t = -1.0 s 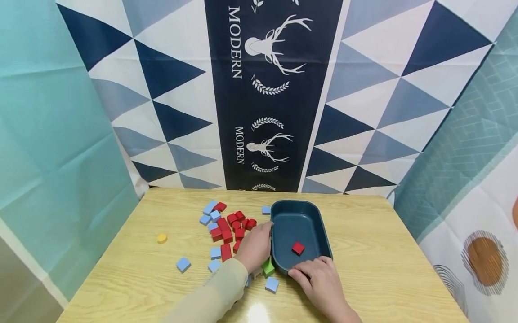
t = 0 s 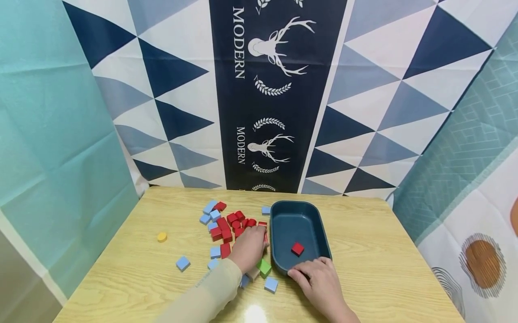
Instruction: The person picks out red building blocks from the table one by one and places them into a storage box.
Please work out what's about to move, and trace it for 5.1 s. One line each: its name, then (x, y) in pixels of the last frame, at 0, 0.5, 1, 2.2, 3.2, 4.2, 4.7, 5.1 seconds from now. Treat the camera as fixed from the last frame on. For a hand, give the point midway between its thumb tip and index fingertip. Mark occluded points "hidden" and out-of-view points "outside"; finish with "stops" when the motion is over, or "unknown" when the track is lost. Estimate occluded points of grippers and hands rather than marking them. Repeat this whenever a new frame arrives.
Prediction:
red cube block: (265, 238) (289, 226) (292, 235) (291, 240) (287, 242) stops
left hand: (276, 237) (301, 226) (303, 237) (304, 240) (299, 234) (275, 248) (275, 257) (272, 238)

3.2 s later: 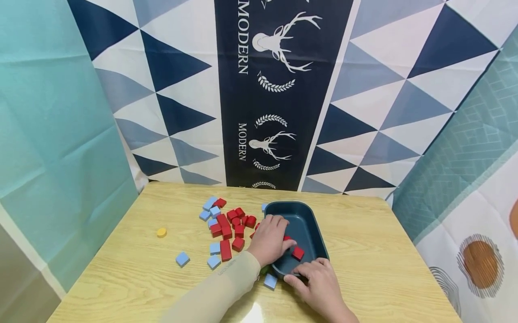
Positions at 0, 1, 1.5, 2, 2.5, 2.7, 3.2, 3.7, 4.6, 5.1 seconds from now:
red cylinder block: (257, 227) (257, 227) (257, 227) (257, 227) (267, 224) (272, 210) (281, 230) (280, 232) (281, 233) (277, 235)
left hand: (299, 232) (275, 246) (275, 255) (272, 236) (272, 225) (281, 214) (289, 230) (290, 230) (283, 220) (283, 228)

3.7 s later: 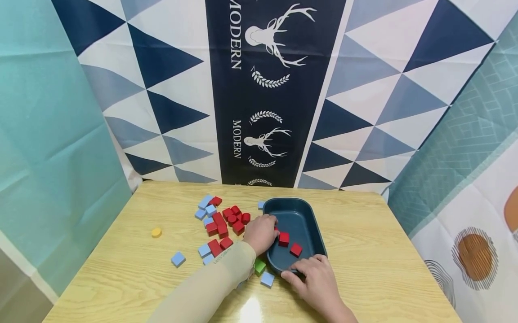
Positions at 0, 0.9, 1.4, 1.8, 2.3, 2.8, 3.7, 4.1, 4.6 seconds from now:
left hand: (287, 228) (279, 218) (280, 226) (274, 228) (275, 230) (275, 232) (273, 231) (272, 227) (285, 240)

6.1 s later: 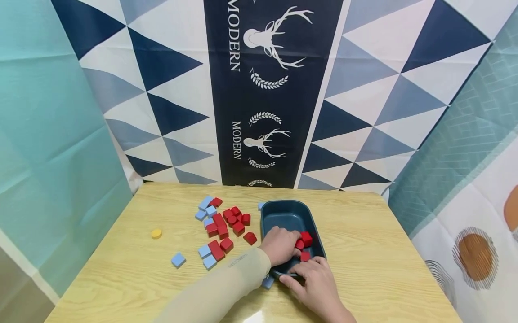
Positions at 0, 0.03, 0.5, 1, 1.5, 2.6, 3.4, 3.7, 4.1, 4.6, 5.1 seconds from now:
red rounded wedge block: (250, 238) (250, 238) (255, 239) hidden hidden (293, 240) stops
red cube block: (223, 231) (223, 231) (223, 231) (223, 231) (223, 231) hidden (248, 237) (257, 241) (261, 237) hidden hidden
left hand: (308, 245) (307, 241) (262, 230) (260, 224) (297, 245) (242, 230) (262, 227) (270, 231) (275, 228) (300, 248) (303, 252)

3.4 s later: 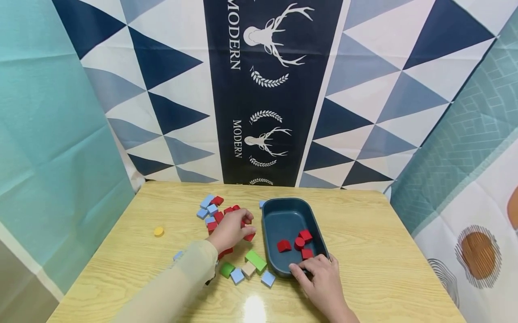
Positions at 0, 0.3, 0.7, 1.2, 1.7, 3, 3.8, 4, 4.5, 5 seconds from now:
red cube block: (249, 235) (258, 239) (262, 235) hidden hidden (293, 248) stops
red cube block: (227, 245) (227, 245) (227, 245) (227, 245) (227, 245) (227, 245) (229, 244) (228, 245) (274, 245) (276, 250)
left hand: (263, 225) (271, 229) (276, 227) (301, 246) (304, 251) (299, 237) (246, 240) (241, 243) (287, 244) (289, 247)

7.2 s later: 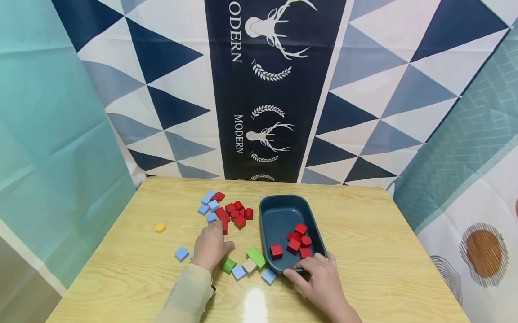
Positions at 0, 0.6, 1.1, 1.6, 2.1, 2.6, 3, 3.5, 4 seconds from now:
red cube block: (224, 227) (243, 223) (288, 236) stops
long red rectangular block: (211, 251) (211, 251) (211, 251) (217, 251) (222, 252) (228, 242) (282, 232) (276, 237) (276, 237)
left hand: (237, 233) (258, 225) (297, 238) (246, 243) (232, 253) (234, 241) (284, 235) (189, 273) unknown

